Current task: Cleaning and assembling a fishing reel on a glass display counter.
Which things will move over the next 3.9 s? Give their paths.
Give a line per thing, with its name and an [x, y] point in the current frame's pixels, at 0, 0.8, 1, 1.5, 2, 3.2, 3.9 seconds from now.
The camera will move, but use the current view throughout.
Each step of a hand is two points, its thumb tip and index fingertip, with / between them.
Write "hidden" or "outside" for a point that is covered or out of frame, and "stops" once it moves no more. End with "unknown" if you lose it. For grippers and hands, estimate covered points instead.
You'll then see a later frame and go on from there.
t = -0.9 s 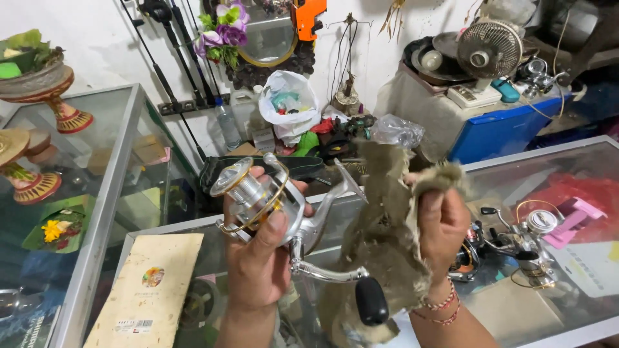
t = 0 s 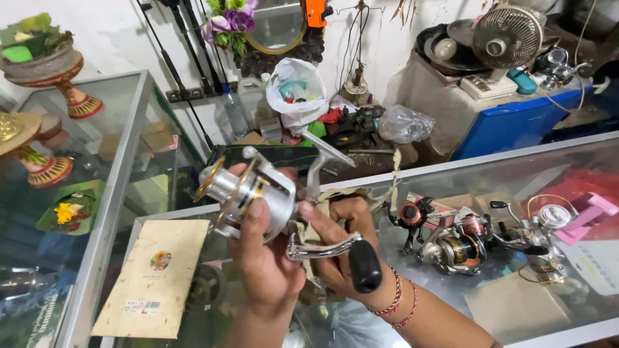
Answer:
silver and gold spinning reel: [268, 207] [243, 196] [228, 193] [266, 213] [240, 203] [288, 253] [297, 258]
tattered beige cleaning cloth: [324, 227] [304, 236] [308, 231] [337, 246] [334, 244] [322, 312] [322, 312]
left hand: [262, 207]/[246, 169] [240, 196]/[224, 168] [237, 195]/[197, 171] [293, 204]/[234, 193] [227, 223]/[213, 176] [266, 239]/[289, 222] [279, 235]/[303, 228]
right hand: [317, 230]/[313, 205] [299, 235]/[294, 206] [329, 207]/[318, 181] [344, 196]/[321, 178] [351, 209]/[359, 185] [319, 259]/[309, 257] [298, 260]/[308, 265]

